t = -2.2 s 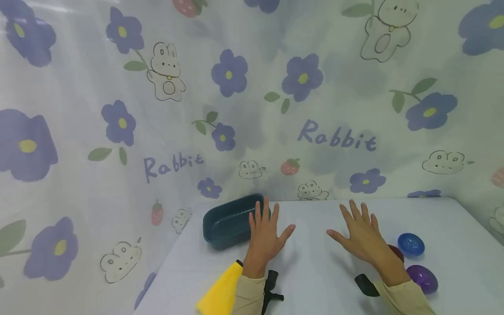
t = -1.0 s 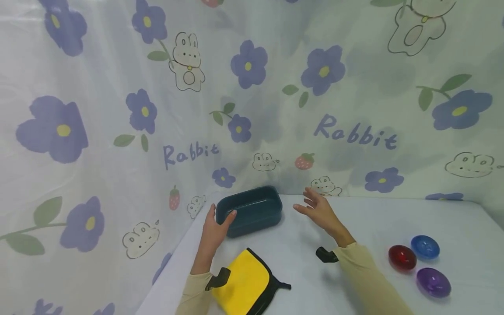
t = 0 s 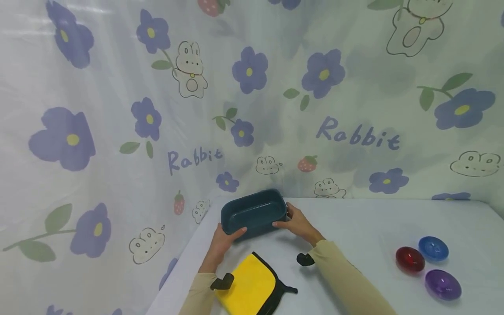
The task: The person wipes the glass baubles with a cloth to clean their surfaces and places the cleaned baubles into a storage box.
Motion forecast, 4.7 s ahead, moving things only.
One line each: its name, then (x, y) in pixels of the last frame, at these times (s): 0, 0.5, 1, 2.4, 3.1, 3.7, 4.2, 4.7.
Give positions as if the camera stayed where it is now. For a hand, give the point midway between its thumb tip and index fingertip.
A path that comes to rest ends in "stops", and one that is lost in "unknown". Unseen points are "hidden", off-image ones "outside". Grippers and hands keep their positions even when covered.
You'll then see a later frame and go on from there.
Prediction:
dark teal storage box: (254, 214) (256, 215) (260, 217) (291, 218) (308, 222) (317, 224) stops
left hand: (223, 226) (228, 226) (233, 228) (259, 228) (274, 230) (281, 232) (281, 231) (261, 227)
right hand: (272, 214) (273, 216) (274, 216) (310, 221) (330, 228) (340, 232) stops

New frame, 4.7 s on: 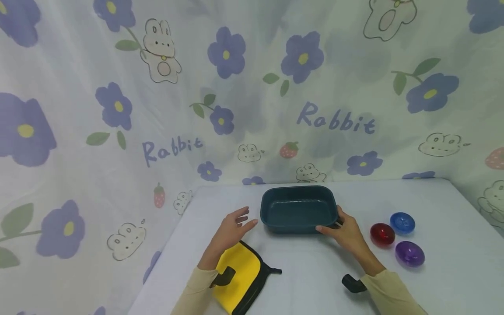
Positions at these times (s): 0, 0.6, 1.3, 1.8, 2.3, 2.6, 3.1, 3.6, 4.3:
yellow cloth with black trim: (240, 277) (240, 277) (239, 277) (242, 274) (248, 269) (259, 256) (269, 227) (272, 215) (276, 216)
left hand: (244, 216) (216, 251) (218, 269) (219, 270) (227, 257) (237, 239) (247, 212) (253, 200) (260, 203)
right hand: (321, 216) (321, 217) (320, 217) (320, 217) (320, 216) (320, 216) (320, 217) (320, 217) (341, 209)

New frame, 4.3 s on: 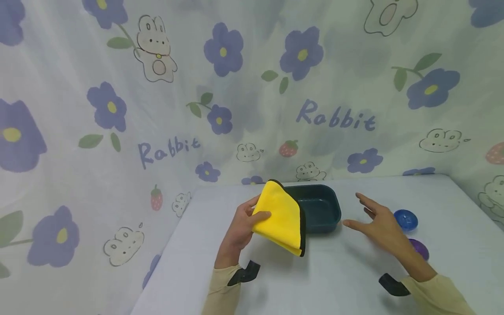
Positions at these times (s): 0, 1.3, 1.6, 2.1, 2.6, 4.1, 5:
yellow cloth with black trim: (280, 218) (281, 220) (282, 221) (281, 220) (283, 220) (291, 222) (290, 227)
purple glass bauble: (419, 249) (413, 251) (411, 254) (385, 240) (337, 218) (299, 224) (299, 211)
left hand: (261, 204) (264, 205) (265, 206) (265, 206) (267, 206) (282, 214) (281, 218)
right hand: (343, 209) (408, 250) (405, 255) (380, 240) (331, 218) (288, 224) (292, 212)

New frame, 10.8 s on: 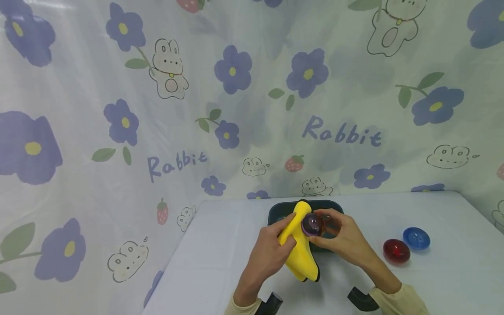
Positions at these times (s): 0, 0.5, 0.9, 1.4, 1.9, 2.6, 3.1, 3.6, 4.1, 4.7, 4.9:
purple glass bauble: (313, 225) (310, 230) (308, 233) (308, 229) (310, 226) (312, 224) (311, 229) (307, 235) (307, 233) (308, 228) (309, 226)
right hand: (304, 227) (300, 234) (298, 235) (299, 231) (300, 228) (303, 226) (303, 233) (297, 239) (298, 236) (300, 230) (300, 228)

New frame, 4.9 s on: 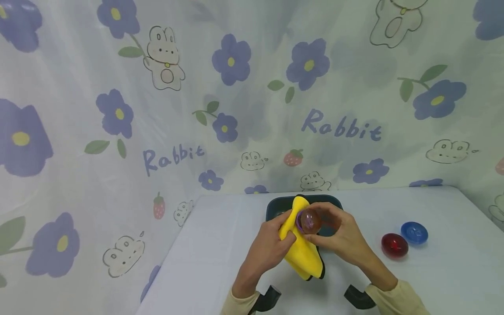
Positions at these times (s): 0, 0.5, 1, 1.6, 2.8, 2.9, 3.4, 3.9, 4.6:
yellow cloth with black trim: (300, 241) (300, 240) (299, 237) (293, 231) (297, 240) (297, 240) (298, 240) (296, 237) (292, 236)
right hand: (300, 224) (303, 218) (304, 219) (299, 228) (298, 225) (299, 224) (302, 218) (302, 219) (293, 232)

